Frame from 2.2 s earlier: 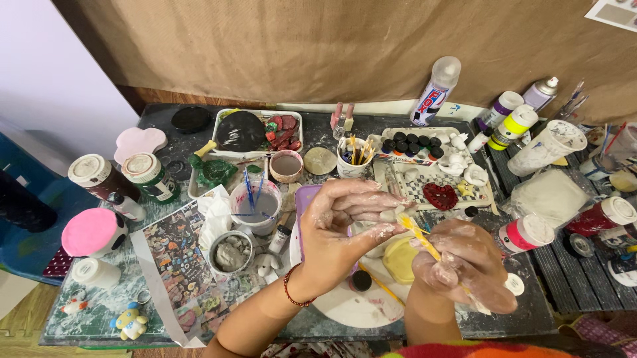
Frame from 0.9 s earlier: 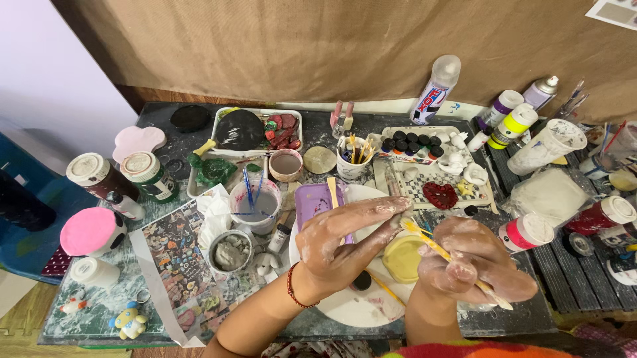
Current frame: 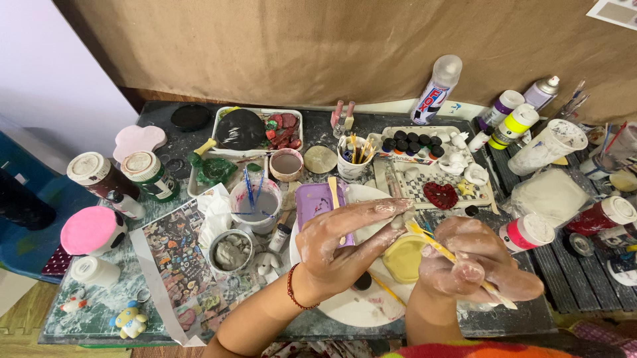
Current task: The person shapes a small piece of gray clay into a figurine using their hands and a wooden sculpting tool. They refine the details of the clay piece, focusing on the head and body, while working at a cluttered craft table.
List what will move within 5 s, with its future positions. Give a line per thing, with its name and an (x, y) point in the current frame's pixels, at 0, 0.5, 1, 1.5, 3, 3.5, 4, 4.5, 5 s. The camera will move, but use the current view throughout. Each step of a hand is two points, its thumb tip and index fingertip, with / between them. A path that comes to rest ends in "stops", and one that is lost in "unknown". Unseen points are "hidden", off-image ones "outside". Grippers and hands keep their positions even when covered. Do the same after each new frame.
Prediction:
yellow wooden sculpting tool: (460, 264) (465, 269) (465, 267) (458, 265) (461, 264) (460, 263) (461, 266) (475, 263) (460, 268)
left hand: (398, 230)/(382, 207) (389, 232)/(378, 191) (397, 230)/(390, 183) (392, 226)/(384, 185) (394, 227)/(408, 192) (394, 230)/(406, 198) (394, 228)/(406, 197) (392, 217)/(410, 196) (392, 219)/(409, 199)
right hand: (477, 267)/(516, 257) (482, 272)/(548, 277) (480, 271)/(525, 268) (470, 263)/(496, 259) (471, 262)/(489, 261) (469, 264)/(488, 264) (471, 259)/(489, 262) (492, 261)/(503, 259) (474, 267)/(490, 269)

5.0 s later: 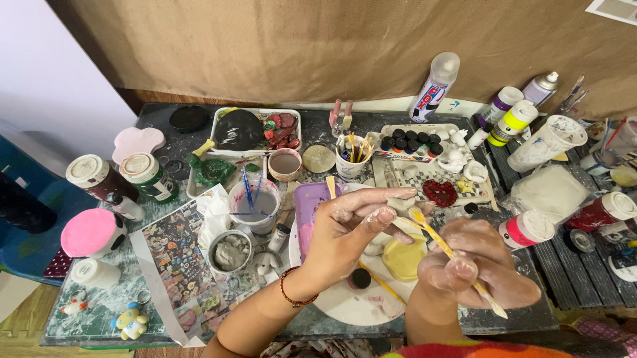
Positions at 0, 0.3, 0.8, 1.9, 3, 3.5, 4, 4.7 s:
yellow wooden sculpting tool: (458, 263) (466, 261) (465, 262) (452, 266) (463, 229) (461, 225) (461, 231) (458, 263)
right hand: (471, 262)/(487, 263) (480, 257)/(494, 259) (479, 255)/(497, 257) (471, 269)/(531, 274) (412, 220)/(425, 205) (408, 232)/(422, 210) (403, 232)/(422, 213) (411, 237)/(427, 221)

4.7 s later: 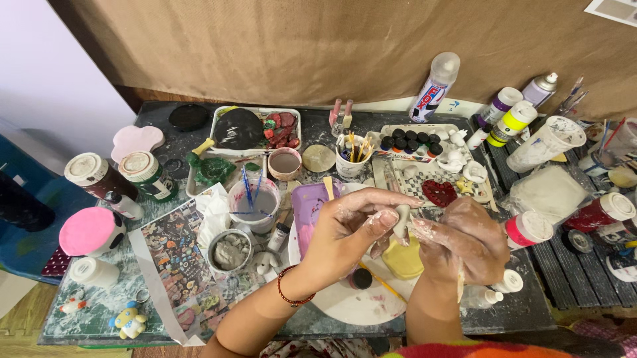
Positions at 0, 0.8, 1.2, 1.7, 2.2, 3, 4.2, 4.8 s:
gray clay figurine: (401, 220) (406, 223) (408, 217) (410, 223) (406, 222) (408, 224) (416, 215) (419, 225)
yellow wooden sculpting tool: (461, 265) (458, 273) (469, 247) (470, 235) (477, 242) (472, 257) (468, 228) (478, 233)
left hand: (393, 218)/(410, 205) (397, 224)/(409, 208) (399, 230)/(404, 206) (400, 233)/(407, 213) (392, 221)/(406, 204) (394, 218)/(413, 211) (399, 231)/(412, 215) (405, 252)/(410, 231)
right hand: (415, 238)/(430, 223) (411, 237)/(433, 230) (421, 231)/(437, 213) (431, 234)/(437, 215) (432, 231)/(444, 215) (420, 234)/(440, 223) (427, 227)/(433, 210) (440, 241)/(437, 224)

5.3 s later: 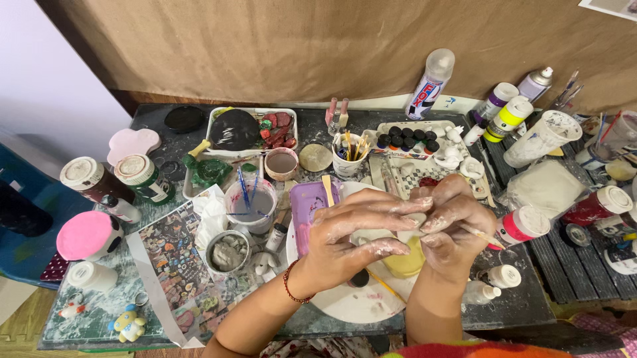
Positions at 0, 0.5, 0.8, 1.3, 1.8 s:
yellow wooden sculpting tool: (471, 230) (478, 229) (467, 222) (465, 229) (457, 222)
left hand: (401, 256)/(409, 224) (398, 249)/(413, 224) (387, 245)/(401, 237) (391, 232)/(399, 225) (391, 230)/(395, 218)
right hand: (432, 241)/(429, 225) (441, 246)/(442, 224) (440, 240)/(434, 210) (423, 233)/(427, 215) (415, 226)/(419, 209)

